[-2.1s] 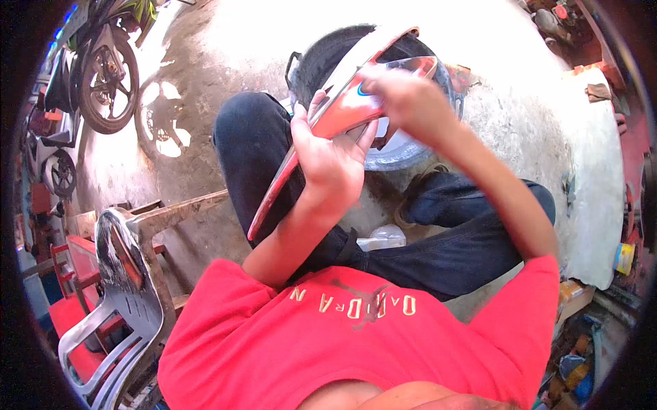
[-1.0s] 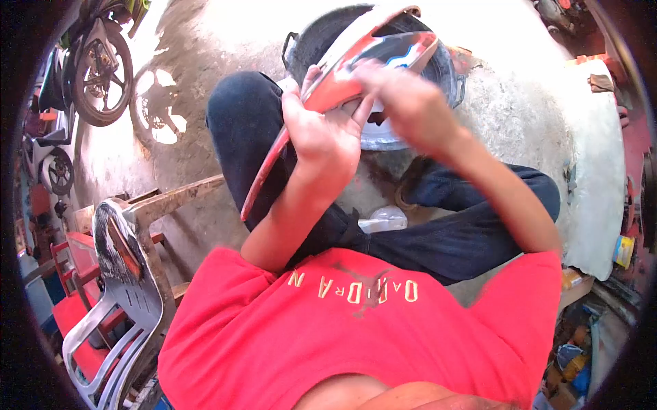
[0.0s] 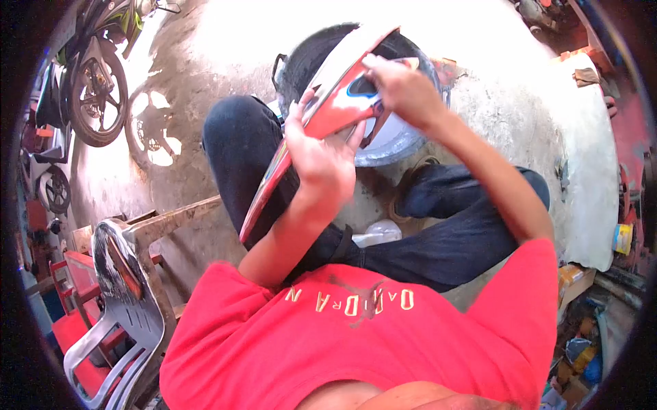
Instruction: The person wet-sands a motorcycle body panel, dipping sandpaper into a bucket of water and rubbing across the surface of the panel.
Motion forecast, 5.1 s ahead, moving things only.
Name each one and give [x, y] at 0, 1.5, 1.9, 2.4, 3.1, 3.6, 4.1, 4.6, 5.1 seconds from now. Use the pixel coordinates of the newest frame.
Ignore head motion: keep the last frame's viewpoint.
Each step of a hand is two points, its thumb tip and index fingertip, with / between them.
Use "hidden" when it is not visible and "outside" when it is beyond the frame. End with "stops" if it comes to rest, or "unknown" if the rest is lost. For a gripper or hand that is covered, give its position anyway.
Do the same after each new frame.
red patterned motorcycle body panel: [331, 105] [306, 97] [309, 93] [323, 94] [328, 92] [319, 93] [318, 93] [321, 88] [316, 89]
small dark piece of sandpaper: [368, 72] hidden [384, 113] [428, 39] [342, 82] [354, 62] [372, 52] [388, 41] [331, 76]
left hand: [295, 106]/[318, 90] [270, 97]/[290, 87] [272, 95]/[295, 85] [282, 95]/[307, 86] [295, 102]/[314, 85] [280, 97]/[308, 82] [279, 99]/[306, 85] [280, 100]/[308, 82] [275, 97]/[300, 80]
right hand: [374, 80]/[366, 60] [372, 117]/[376, 119] [379, 108]/[382, 114] [422, 35]/[425, 35] [363, 103]/[342, 78] [364, 79]/[351, 57] [382, 61]/[371, 50] [401, 52]/[393, 40] [356, 91]/[336, 69]

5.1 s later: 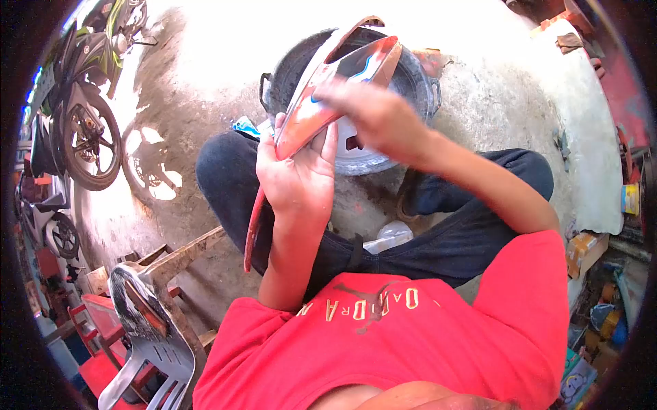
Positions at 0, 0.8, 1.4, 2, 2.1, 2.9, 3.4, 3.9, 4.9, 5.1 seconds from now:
red patterned motorcycle body panel: [306, 113] [315, 114] [332, 110] [333, 117] [321, 117] [330, 118] [326, 115] [314, 116] [319, 109] [327, 111]
small dark piece of sandpaper: [319, 97] [299, 130] [323, 138] [338, 95] [319, 127] [350, 82] [338, 90] [324, 114] [312, 127] [350, 82]
left hand: [267, 128]/[289, 106] [280, 126]/[304, 105] [290, 117]/[324, 92] [286, 120]/[322, 95] [283, 123]/[321, 97] [290, 120]/[324, 96] [290, 117]/[318, 97] [280, 121]/[310, 98] [288, 117]/[310, 99] [289, 120]/[319, 99]
right hand: [347, 108]/[322, 89] [341, 144]/[318, 124] [350, 143]/[327, 123] [362, 110]/[341, 92] [356, 125]/[332, 109] [363, 91]/[343, 76] [359, 106]/[336, 87] [359, 136]/[336, 113] [355, 140]/[325, 126] [366, 113]/[352, 81]

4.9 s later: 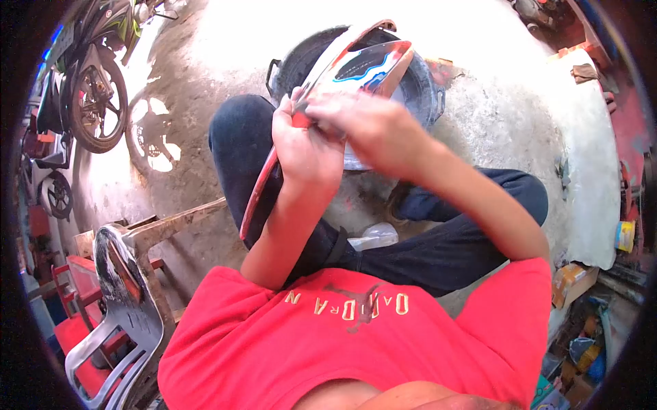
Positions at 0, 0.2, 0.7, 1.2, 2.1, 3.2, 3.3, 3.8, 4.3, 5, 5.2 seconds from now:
red patterned motorcycle body panel: [316, 94] [322, 96] [318, 91] [322, 95] [316, 102] [320, 105] [324, 105] [315, 104] [312, 106] [308, 98] [316, 90]
small dark piece of sandpaper: [304, 108] [351, 73] [300, 116] [367, 59] [323, 120] [332, 83] [356, 67] [306, 106] [364, 77] [351, 75] [362, 69]
left hand: [285, 97]/[308, 84] [285, 99]/[316, 83] [287, 96]/[327, 76] [295, 102]/[330, 81] [296, 96]/[324, 87] [288, 105]/[312, 90] [292, 106]/[314, 91] [281, 108]/[307, 90] [274, 105]/[302, 91] [282, 98]/[309, 82] [287, 88]/[316, 73]
right hand: [344, 126]/[316, 107] [363, 104]/[353, 72] [340, 135]/[315, 113] [372, 89]/[358, 63] [343, 120]/[319, 100] [354, 99]/[336, 80] [363, 85]/[355, 65] [336, 132]/[319, 106] [374, 100]/[362, 79] [365, 94]/[353, 76] [370, 85]/[361, 67]

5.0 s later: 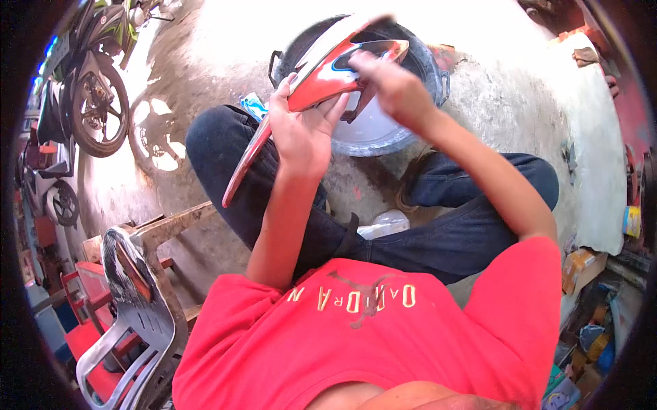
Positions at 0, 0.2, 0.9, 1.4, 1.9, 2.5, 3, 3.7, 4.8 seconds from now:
red patterned motorcycle body panel: [314, 82] [321, 75] [310, 66] [325, 58] [329, 67] [330, 69] [297, 87] [286, 106] [327, 142]
small dark piece of sandpaper: [355, 59] [367, 54] [389, 25] [372, 32] [376, 38] [374, 38] [413, 2] [324, 65] [329, 130]
left hand: [287, 83]/[314, 66] [292, 73]/[321, 58] [273, 68]/[309, 47] [297, 56]/[319, 50] [376, 53]/[371, 48] [368, 51]/[370, 47] [310, 62]/[332, 44] [321, 111]/[311, 84] [356, 161]/[356, 139]
right hand: [371, 78]/[358, 60] [376, 69]/[365, 51] [399, 33]/[390, 26] [386, 42]/[382, 33] [388, 50]/[380, 38] [387, 50]/[378, 39] [431, 18]/outside [353, 82]/[334, 64] [363, 130]/[326, 120]

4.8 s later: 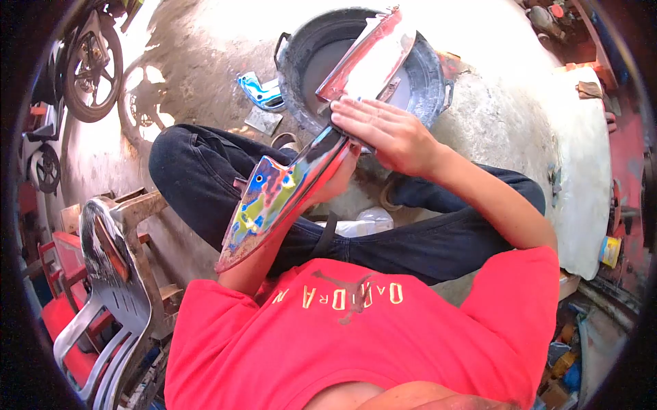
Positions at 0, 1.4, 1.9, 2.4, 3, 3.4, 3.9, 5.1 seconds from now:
red patterned motorcycle body panel: [331, 135] [319, 104] [318, 111] [314, 121] [317, 129] [310, 126] [307, 127] [317, 120]
small dark piece of sandpaper: [340, 125] [410, 59] [321, 82] [314, 100] [312, 106] [308, 105] [301, 110] [320, 99]
left hand: [357, 158]/[360, 136] [323, 138]/[320, 125] [334, 148]/[326, 130] [333, 155]/[328, 144] [341, 159]/[333, 151] [334, 165]/[332, 151] [331, 160]/[328, 148] [355, 153]/[352, 139]
right hand: [373, 129]/[339, 114] [422, 54]/[412, 57] [346, 89]/[328, 73] [342, 125]/[322, 102] [345, 126]/[320, 111] [341, 107]/[322, 89] [344, 126]/[315, 106] [364, 107]/[343, 87]

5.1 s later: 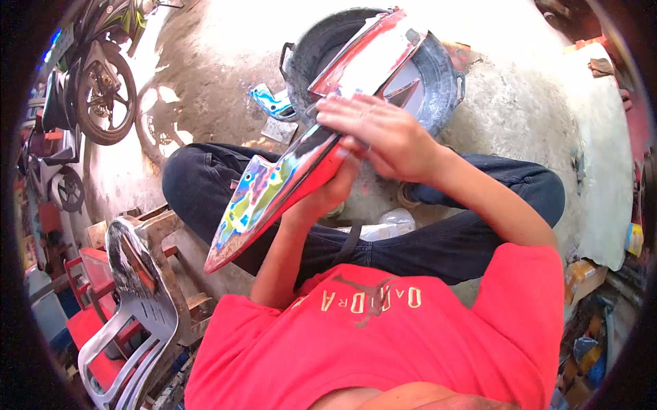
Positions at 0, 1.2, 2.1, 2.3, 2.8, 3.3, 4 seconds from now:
red patterned motorcycle body panel: [320, 131] [322, 130] [332, 119] [333, 119] [327, 114] [331, 113] [315, 101]
small dark piece of sandpaper: [317, 112] [305, 147] [357, 87] [399, 61] [341, 90] [366, 67] hidden
left hand: [361, 161]/[358, 147] [361, 150]/[354, 125] [362, 143]/[361, 131] [360, 145]/[357, 129] [359, 143]/[355, 129] [357, 143]/[354, 130] [338, 129]/[334, 120]
right hand: [364, 114]/[338, 97] [353, 147]/[326, 126] [385, 101]/[366, 81] [405, 74]/[395, 54] [379, 100]/[362, 78] [385, 82]/[373, 65] [383, 119]/[386, 119]

